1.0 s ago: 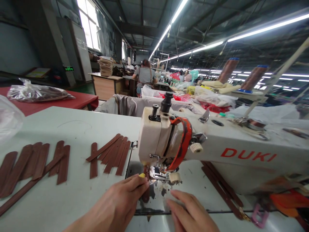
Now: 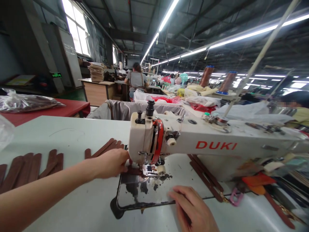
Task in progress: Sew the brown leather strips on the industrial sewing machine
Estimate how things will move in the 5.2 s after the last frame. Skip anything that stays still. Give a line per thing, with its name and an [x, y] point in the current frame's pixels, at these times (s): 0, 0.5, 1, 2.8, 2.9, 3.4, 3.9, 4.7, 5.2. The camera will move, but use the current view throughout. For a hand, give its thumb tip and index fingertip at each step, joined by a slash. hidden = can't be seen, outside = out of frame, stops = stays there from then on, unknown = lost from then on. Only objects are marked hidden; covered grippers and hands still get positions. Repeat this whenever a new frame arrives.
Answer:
brown leather strip: [141, 178] [141, 189] [140, 184] [115, 158] stops
brown leather strip: [205, 180] [205, 180] [205, 180] [196, 166] [183, 175] [143, 197] [141, 193] [140, 188] [141, 174]
right hand: [183, 206]/[169, 197] [143, 209]/[138, 215] [143, 205]/[139, 209] [210, 177]/[201, 175] [191, 186]/[180, 178] [140, 215]/[142, 220] [140, 206]/[136, 206] [150, 200]/[140, 201] [151, 204]/[141, 200]

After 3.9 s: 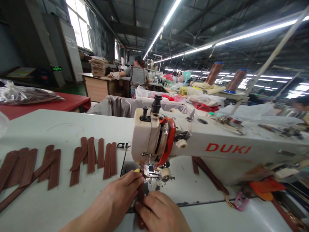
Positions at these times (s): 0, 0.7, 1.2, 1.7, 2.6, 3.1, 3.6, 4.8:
brown leather strip: [141, 195] [141, 190] [143, 175] [136, 172] [137, 200] [142, 190] [142, 190] [129, 159]
brown leather strip: [212, 178] [212, 178] [212, 178] [212, 178] [212, 178] [212, 178] [212, 178] [150, 209]
left hand: [133, 190]/[146, 182] [135, 189]/[146, 185] [132, 188]/[146, 182] [133, 166]/[133, 160] [135, 191]/[135, 171] [131, 201]/[148, 188] [132, 195]/[147, 182] [127, 167]/[135, 170]
right hand: [140, 209]/[136, 208] [151, 204]/[141, 204] [152, 208]/[141, 203] [154, 212]/[138, 206] outside [142, 207]/[139, 214] [163, 191]/[158, 188] [149, 214]/[143, 207]

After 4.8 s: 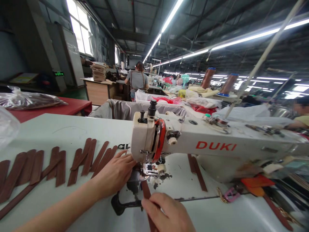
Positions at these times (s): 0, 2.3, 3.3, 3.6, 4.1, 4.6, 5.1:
brown leather strip: [129, 159] [118, 148] stops
brown leather strip: [148, 201] [136, 168] [141, 186] [140, 188] [140, 171] [127, 158] [120, 150]
brown leather strip: [200, 175] [200, 175] [200, 175] [197, 170] [200, 168] [143, 202] [141, 193]
left hand: [127, 165]/[134, 168] [134, 164]/[134, 160] [134, 190]/[147, 179] [134, 190]/[144, 176] [131, 190]/[146, 177] [128, 165]/[136, 169] [126, 192]/[143, 178]
right hand: [147, 206]/[142, 201] [180, 203]/[167, 194] [135, 206]/[134, 207] [197, 171]/[195, 168] [203, 173]/[200, 169] [150, 216]/[142, 204] [144, 199]/[138, 194]

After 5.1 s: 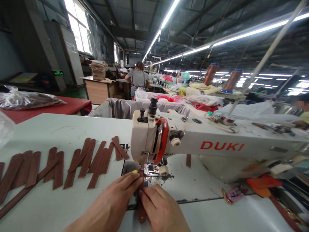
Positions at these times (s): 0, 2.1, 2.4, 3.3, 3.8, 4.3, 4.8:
brown leather strip: [141, 197] [136, 194] [140, 188] [141, 180] [140, 170] [128, 159] [123, 152]
brown leather strip: [189, 160] [189, 160] [189, 160] [189, 161] [187, 159] [142, 213] [140, 199]
left hand: [126, 194]/[144, 180] [141, 186]/[134, 196] [133, 188]/[138, 183] [130, 194]/[147, 182] [129, 197]/[147, 183] [129, 164]/[136, 168] [126, 201]/[146, 186]
right hand: [145, 201]/[139, 196] [139, 227]/[131, 223] [139, 215]/[137, 221] [188, 149]/[183, 147] [188, 160]/[184, 159] [149, 220]/[139, 210] [140, 206]/[135, 192]

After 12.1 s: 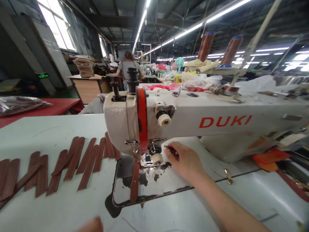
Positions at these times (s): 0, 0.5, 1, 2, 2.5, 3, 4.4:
pink thread snips: [172, 152] [174, 153] [174, 153] [157, 170] [162, 180] [169, 192] [157, 158]
right hand: [167, 150]/[168, 152] [167, 150]/[169, 153] [168, 151]/[168, 153] [142, 158]/[145, 154] unknown

